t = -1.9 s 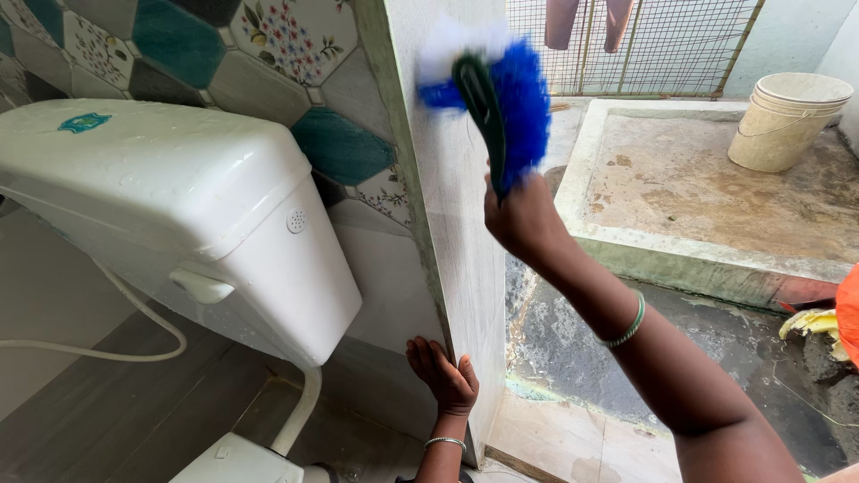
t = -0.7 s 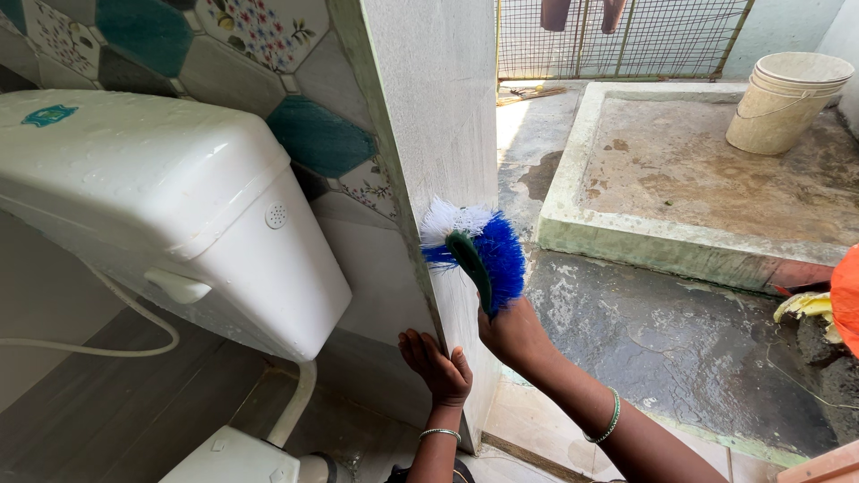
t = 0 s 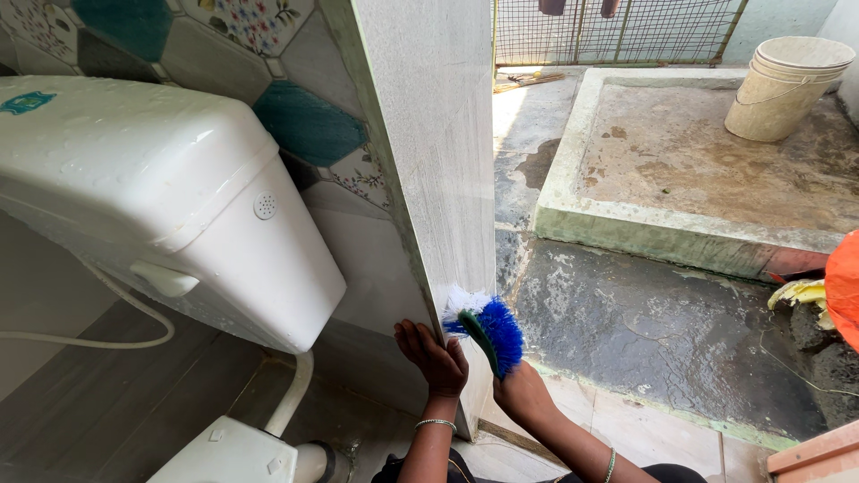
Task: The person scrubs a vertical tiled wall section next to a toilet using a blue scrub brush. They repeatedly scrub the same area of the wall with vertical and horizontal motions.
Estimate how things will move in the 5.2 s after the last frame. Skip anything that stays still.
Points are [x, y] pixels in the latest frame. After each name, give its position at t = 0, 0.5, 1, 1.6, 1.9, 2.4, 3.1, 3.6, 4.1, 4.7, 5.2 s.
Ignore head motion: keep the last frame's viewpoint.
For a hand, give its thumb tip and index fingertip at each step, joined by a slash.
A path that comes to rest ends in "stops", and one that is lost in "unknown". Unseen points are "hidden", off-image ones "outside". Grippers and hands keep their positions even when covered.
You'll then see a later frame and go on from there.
blue and white scrub brush with green handle: [485, 335] [475, 280] [494, 378] [492, 262] [489, 216] [498, 315] [502, 260] [504, 282] [505, 133] [504, 321] [501, 293]
left hand: [452, 340]/[422, 324] [456, 340]/[419, 322] [477, 360]/[418, 319] [465, 336]/[421, 319] [466, 324]/[457, 306] [462, 321]/[451, 302] [463, 328]/[451, 307] [454, 330]/[455, 302] [459, 330]/[458, 306] [462, 330]/[462, 308] [466, 331]/[464, 308]
right hand: [500, 373]/[504, 372] [479, 312]/[476, 289] [508, 416]/[512, 419] [497, 301]/[502, 298] [484, 256]/[490, 252] [492, 350]/[496, 355] [494, 293]/[501, 282] [501, 321]/[510, 319] [492, 188]/[500, 192] [500, 354]/[507, 352] [495, 329]/[498, 327]

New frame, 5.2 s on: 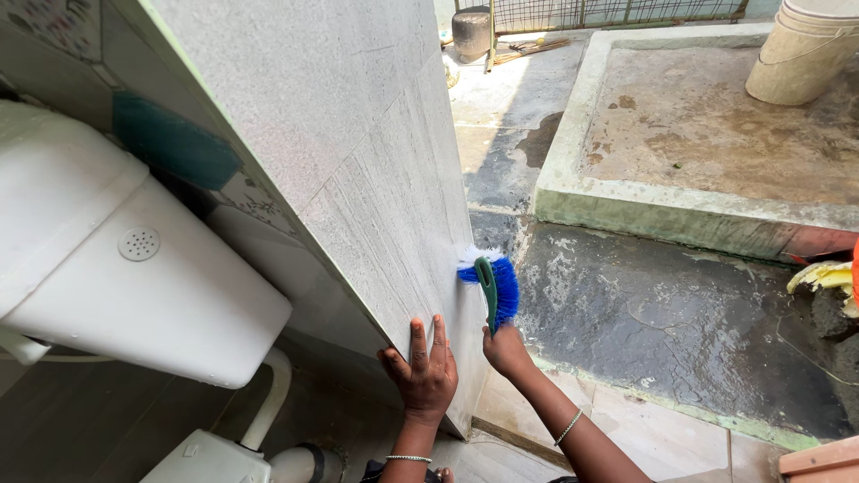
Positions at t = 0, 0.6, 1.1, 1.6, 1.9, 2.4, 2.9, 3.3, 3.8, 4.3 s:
blue and white scrub brush with green handle: [493, 288] [477, 297] [475, 304] [490, 327] [470, 386] [486, 340] [479, 373] [470, 407] [493, 344] [474, 418]
left hand: [444, 341]/[440, 318] [445, 344]/[441, 319] [444, 345]/[438, 322] [440, 347]/[438, 322] [438, 348]/[435, 323] [430, 342]/[438, 332] stops
right hand: [486, 328]/[490, 325] [477, 342]/[483, 339] [476, 348]/[476, 340] [478, 375]/[480, 378] [453, 439]/[458, 436] [471, 384]/[472, 383] [466, 425]/[467, 427] [459, 462]/[462, 460] [479, 389]/[481, 392] [463, 473]/[466, 477]

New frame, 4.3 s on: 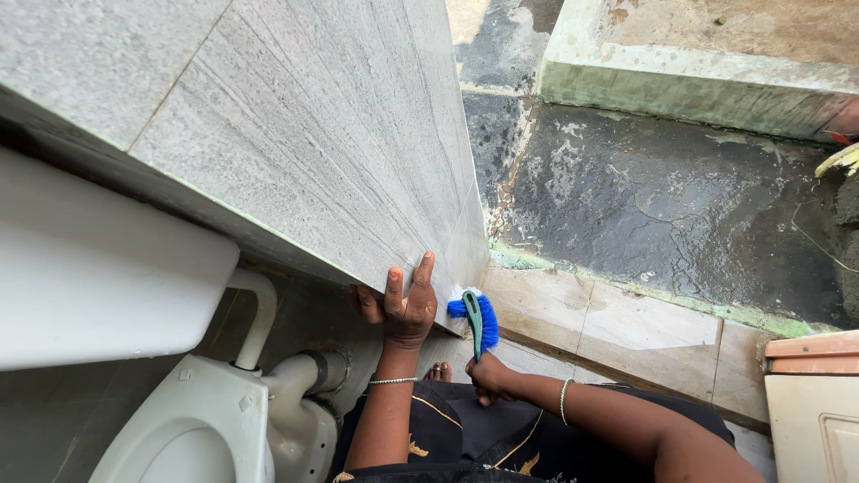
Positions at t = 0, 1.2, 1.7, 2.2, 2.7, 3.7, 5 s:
blue and white scrub brush with green handle: [476, 319] [484, 297] [491, 284] [467, 330] [474, 330] [475, 331] [497, 263]
right hand: [467, 368]/[470, 371] [475, 339]/[481, 343] [478, 322]/[484, 329] [458, 375]/[454, 379] [457, 370]/[458, 374] [463, 370]/[466, 374] [471, 293]/[473, 295]

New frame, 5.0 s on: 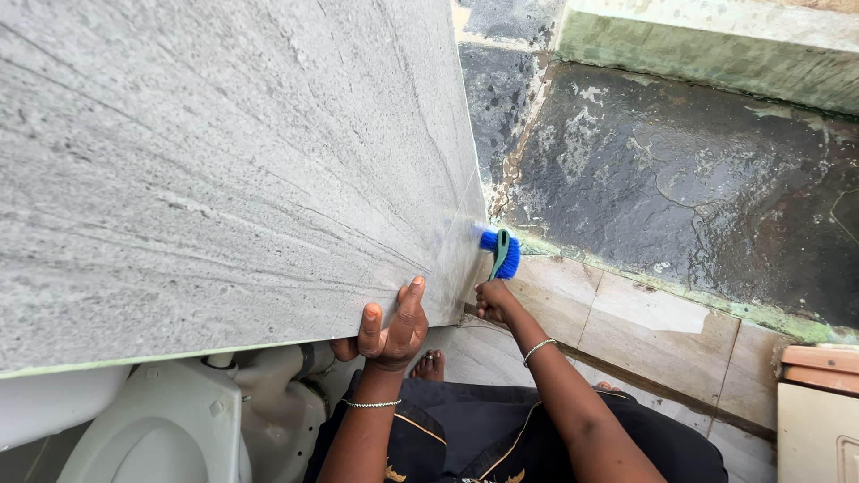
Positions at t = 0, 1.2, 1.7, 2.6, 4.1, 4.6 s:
blue and white scrub brush with green handle: [502, 254] [507, 260] [505, 268] [502, 244] [480, 176] outside
left hand: [407, 285]/[419, 283] [410, 282]/[423, 283] [412, 280]/[422, 280] [408, 284]/[417, 281] [400, 276]/[411, 271] [403, 272]/[407, 269]
right hand: [473, 285]/[475, 288] [489, 296]/[491, 298] [494, 308]/[493, 306] [479, 282]/[482, 288] [457, 246]/[469, 233] [419, 103]/[442, 75]

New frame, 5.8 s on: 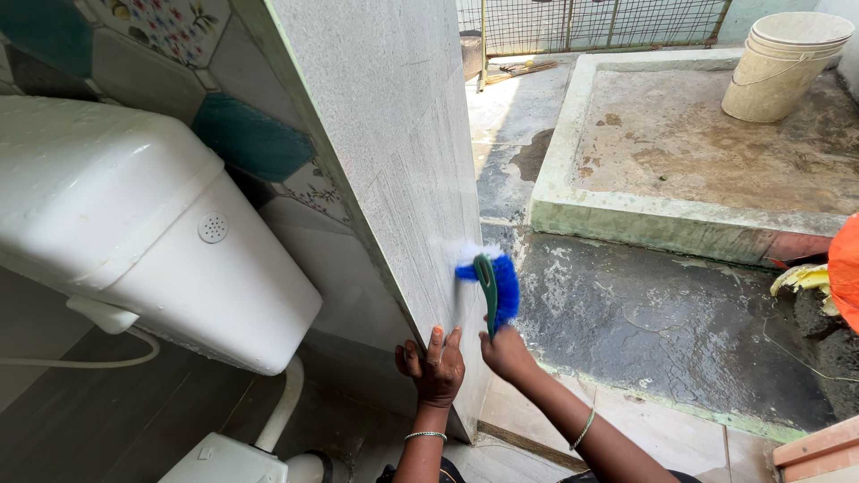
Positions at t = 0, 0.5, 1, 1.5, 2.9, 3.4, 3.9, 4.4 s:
blue and white scrub brush with green handle: [491, 287] [475, 178] [489, 330] [486, 326] [486, 359] [461, 212] [483, 313] [484, 355]
left hand: [453, 333]/[457, 330] [451, 333]/[457, 330] [454, 339]/[458, 329] [463, 349]/[449, 329] [469, 347]/[453, 324] [469, 346]/[450, 326] [453, 353]/[429, 331] [458, 359]/[431, 334]
right hand: [482, 333]/[487, 319] [467, 232]/[481, 234] [502, 375]/[506, 376] [497, 367]/[502, 372] [488, 397]/[497, 403] [464, 255]/[476, 251] [491, 352]/[497, 342] [500, 392]/[502, 390]

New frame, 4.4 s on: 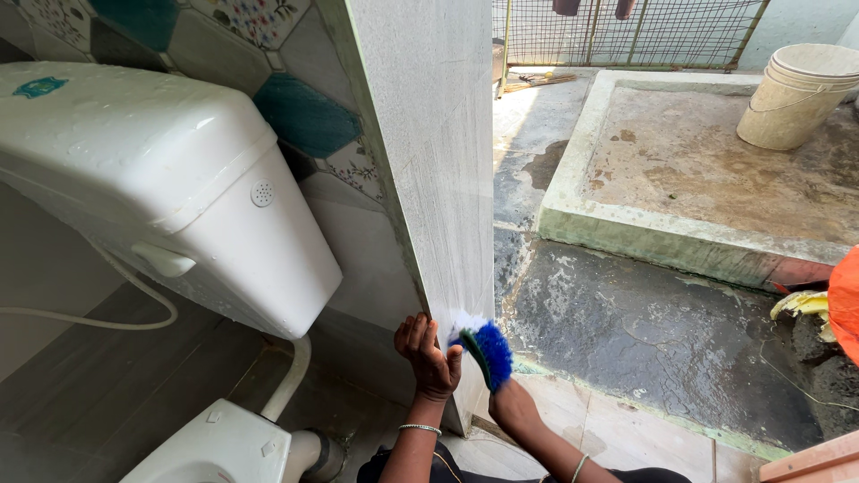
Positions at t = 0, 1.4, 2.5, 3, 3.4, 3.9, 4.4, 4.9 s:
blue and white scrub brush with green handle: [482, 353] [478, 354] [488, 346] [505, 208] [500, 315] [498, 233] [490, 323] [485, 296]
left hand: [459, 348]/[434, 322] [459, 352]/[430, 319] [464, 320]/[446, 315] [457, 317]/[449, 315] [454, 317]/[449, 316] [454, 326]/[441, 318] stops
right hand: [496, 390]/[497, 388] [498, 392]/[500, 385] [490, 386]/[498, 393] [494, 249]/[506, 227] [505, 358]/[506, 340] [503, 290]/[507, 289] [505, 374]/[512, 363] [475, 335]/[492, 331]

